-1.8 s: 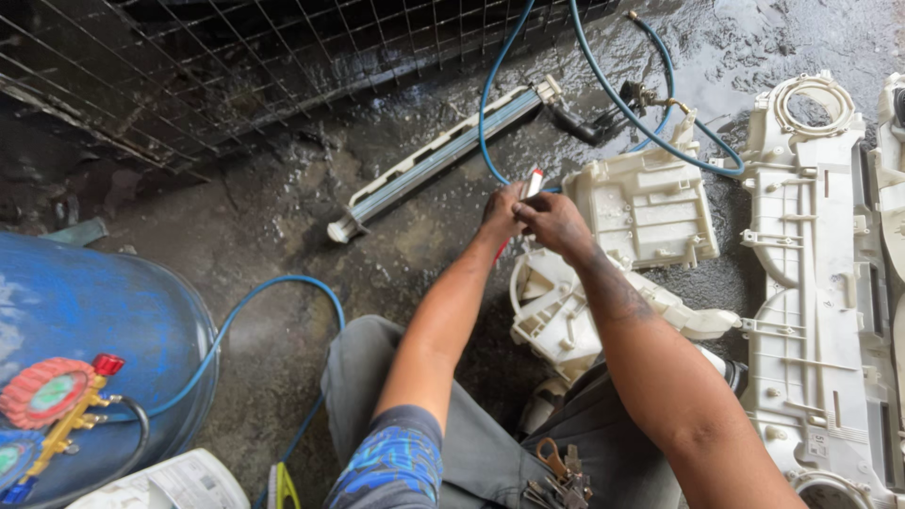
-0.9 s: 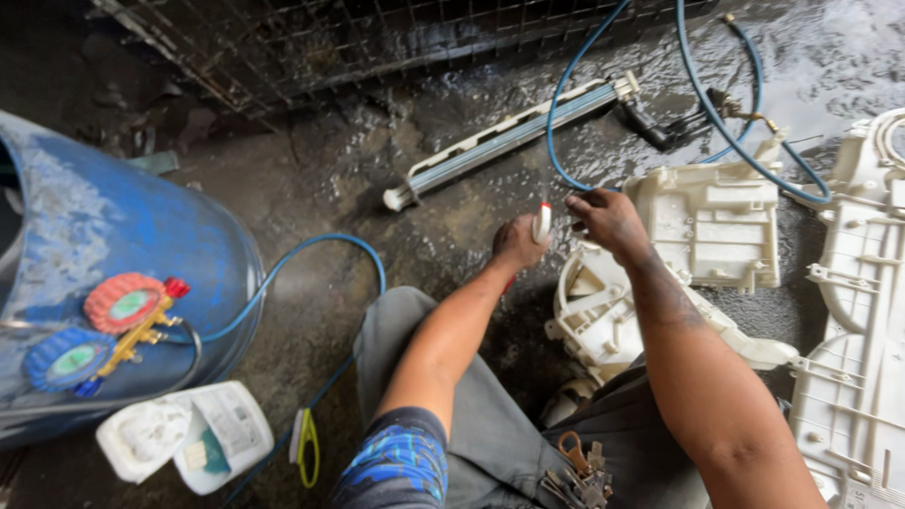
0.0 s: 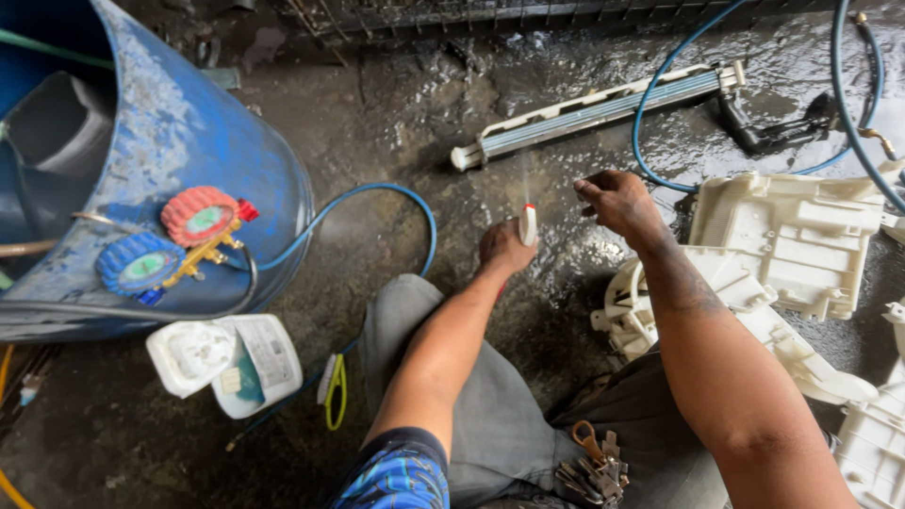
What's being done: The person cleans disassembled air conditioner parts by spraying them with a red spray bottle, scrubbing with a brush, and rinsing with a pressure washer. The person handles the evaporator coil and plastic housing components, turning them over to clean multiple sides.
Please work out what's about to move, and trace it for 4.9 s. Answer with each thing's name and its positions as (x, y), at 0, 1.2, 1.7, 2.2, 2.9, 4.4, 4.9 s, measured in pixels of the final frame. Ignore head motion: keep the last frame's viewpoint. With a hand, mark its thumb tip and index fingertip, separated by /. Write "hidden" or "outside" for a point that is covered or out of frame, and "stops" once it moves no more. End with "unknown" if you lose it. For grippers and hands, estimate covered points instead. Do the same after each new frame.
red spray bottle: (518, 252) (471, 260) (473, 260) (479, 255) (596, 242) (700, 214) (673, 219)
left hand: (535, 240)/(525, 236) (487, 217)/(477, 216) (484, 211)/(478, 209) (499, 212)/(486, 207) (599, 223)/(575, 174) (517, 234)/(495, 203) (500, 240)/(476, 209)
right hand: (579, 182)/(582, 189) (555, 191)/(560, 198) (554, 192)/(559, 198) (555, 195)/(559, 201) (570, 207)/(582, 168) (767, 129)/(744, 133) (709, 131)/(707, 140)

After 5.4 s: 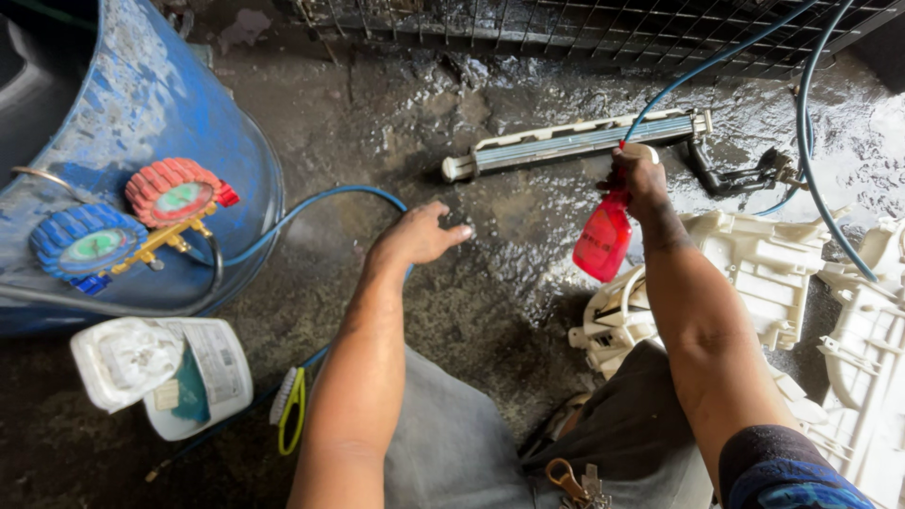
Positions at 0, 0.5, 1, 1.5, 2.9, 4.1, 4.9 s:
red spray bottle: (607, 229) (584, 226) (574, 221) (557, 226) (594, 214) (600, 180) (651, 213)
long finned evaporator coil: (580, 144) (580, 144) (580, 144) (580, 144) (575, 137) (605, 184) (585, 190)
white plastic mesh filter frame: (577, 130) (577, 130) (577, 130) (577, 130) (573, 124) (586, 167) (591, 168)
left hand: (467, 232)/(443, 206) (469, 231)/(444, 205) (468, 232)/(444, 206) (470, 229)/(447, 204) (477, 158)/(466, 153) (474, 216)/(468, 209) (496, 207)/(497, 159)
right hand: (616, 149)/(615, 163) (580, 152)/(566, 159) (543, 161)/(545, 158) (509, 191)/(517, 186) (569, 148)/(570, 139) (598, 102)/(598, 97) (648, 125)/(653, 120)

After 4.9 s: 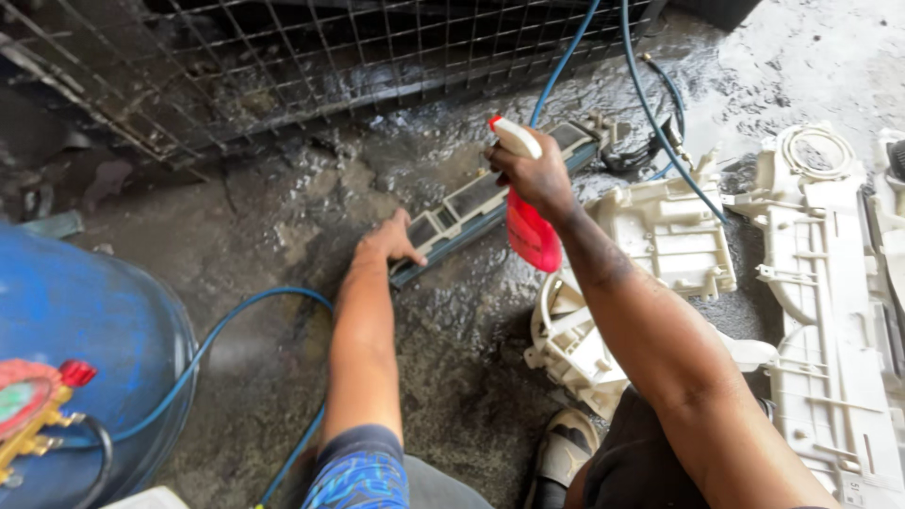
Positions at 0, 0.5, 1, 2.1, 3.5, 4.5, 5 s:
red spray bottle: (530, 219) (542, 213) (514, 225) (533, 205) hidden (713, 338) hidden
long finned evaporator coil: (488, 215) (494, 207) (459, 205) (490, 255) (487, 215) (407, 206) (465, 193)
white plastic mesh filter frame: (484, 195) (490, 184) (454, 192) (477, 242) (468, 197) (403, 182) (471, 190)
left hand: (419, 261)/(404, 219) (429, 256)/(415, 200) (399, 257)/(387, 226) (450, 320)/(442, 294) (376, 298)/(377, 304) (210, 252)/(192, 227) (251, 197)/(223, 164)
right hand: (489, 151)/(494, 145) (501, 143)/(506, 135) (507, 154)/(511, 147) (594, 145)/(597, 132) (582, 267)/(596, 218) (431, 224)/(413, 149) (390, 264)/(368, 162)

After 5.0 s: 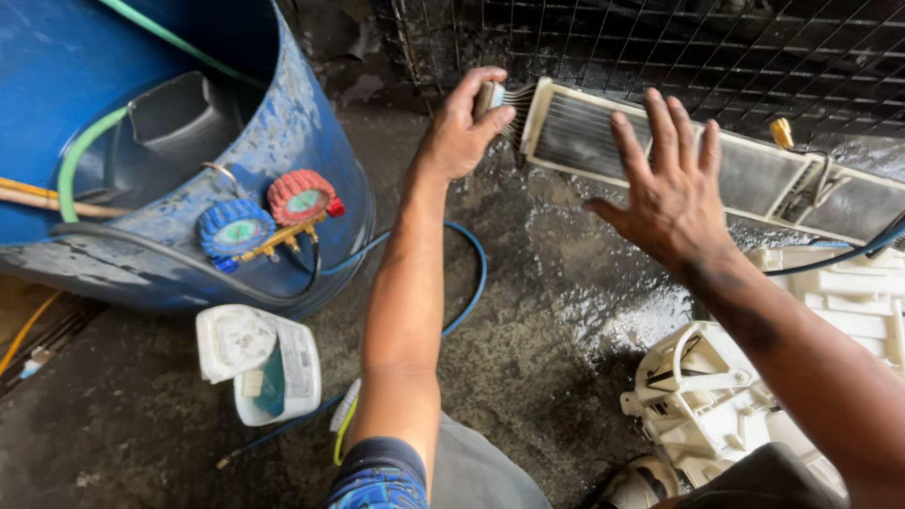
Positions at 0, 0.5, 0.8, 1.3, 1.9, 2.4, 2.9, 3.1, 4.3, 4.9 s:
long finned evaporator coil: (714, 173) (738, 161) (734, 126) (717, 112) (740, 125) (784, 129) (807, 138) (827, 139) (852, 153) (876, 160)
white plastic mesh filter frame: (721, 173) (747, 173) (784, 142) (784, 123) (792, 137) (811, 146) (827, 154) (846, 155) (858, 175) (872, 174)
left hand: (511, 114)/(504, 79) (548, 95)/(539, 53) (627, 77)/(615, 36) (673, 81)/(653, 27) (670, 92)/(654, 45) (655, 92)/(641, 40) stops
right hand: (589, 217)/(625, 117) (605, 181)/(632, 85) (694, 181)/(781, 68) (730, 204)/(802, 58) (731, 190)/(794, 75) (722, 188)/(771, 76) (702, 216)/(759, 73) (684, 206)/(758, 62) (702, 206)/(738, 91) (704, 207)/(725, 78)

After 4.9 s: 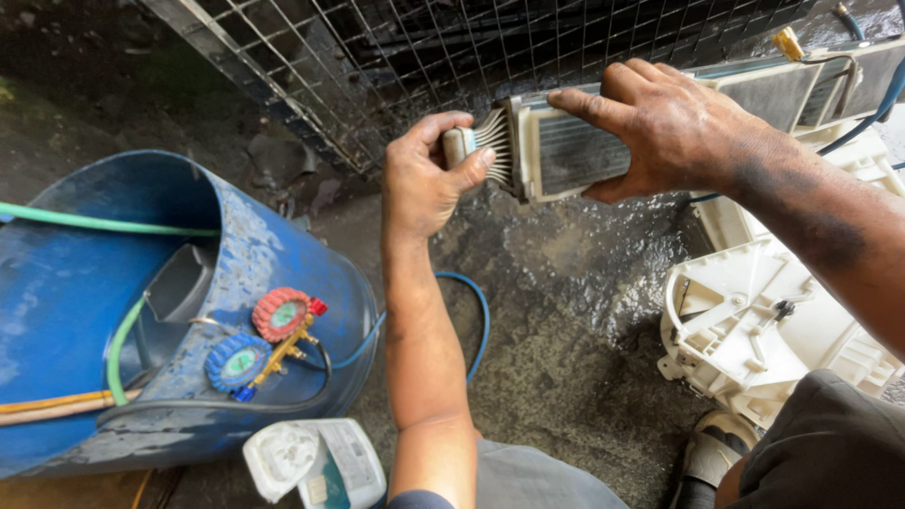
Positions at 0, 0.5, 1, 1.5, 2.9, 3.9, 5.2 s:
long finned evaporator coil: (707, 110) (703, 112) (705, 111) (707, 111) (719, 88) (639, 109) (708, 129)
white plastic mesh filter frame: (714, 120) (711, 125) (712, 120) (713, 119) (729, 80) (692, 116) (737, 127)
left hand: (494, 155)/(473, 120) (492, 157)/(471, 121) (494, 157)/(475, 123) (487, 150)/(472, 124) (507, 156)/(496, 135) (434, 176)/(426, 142) (489, 248)/(473, 213)
right hand: (600, 198)/(555, 93) (607, 193)/(571, 93) (623, 186)/(579, 89) (616, 196)/(556, 101) (600, 198)/(529, 76) (541, 186)/(531, 119) (616, 267)/(553, 175)

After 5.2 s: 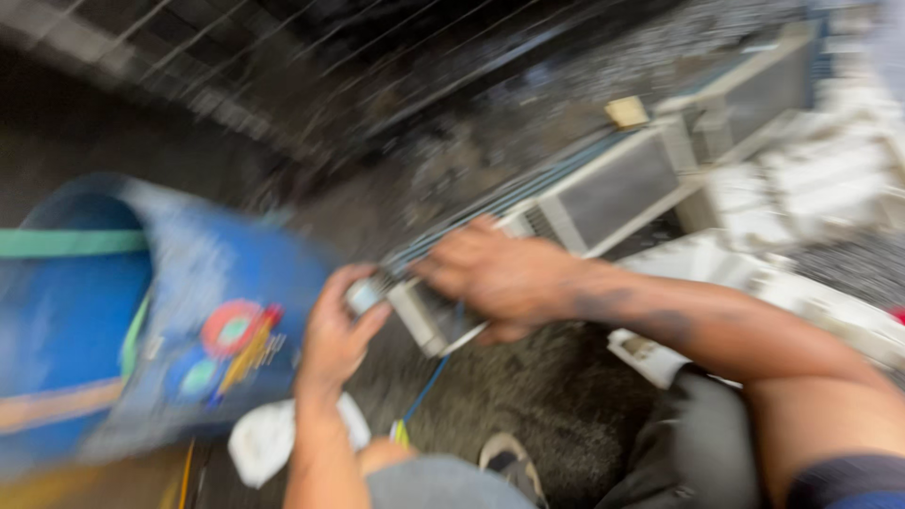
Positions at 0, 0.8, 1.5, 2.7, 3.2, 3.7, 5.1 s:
long finned evaporator coil: (608, 181) (568, 204) (547, 230) (545, 221) (522, 217) (531, 223) (554, 207)
white plastic mesh filter frame: (619, 194) (588, 215) (569, 228) (568, 219) (626, 218) (560, 196) (547, 179)
left hand: (388, 310)/(374, 274) (407, 335)/(398, 277) (407, 341)/(399, 280) (413, 342)/(411, 287) (403, 336)/(396, 280) (413, 334)/(403, 269) (421, 300)/(422, 283)
right hand: (491, 344)/(411, 261) (439, 329)/(450, 279) (430, 300)/(452, 256) (445, 307)/(463, 256) (515, 275)/(539, 235) (437, 287)/(470, 257) (594, 147)/(612, 129)

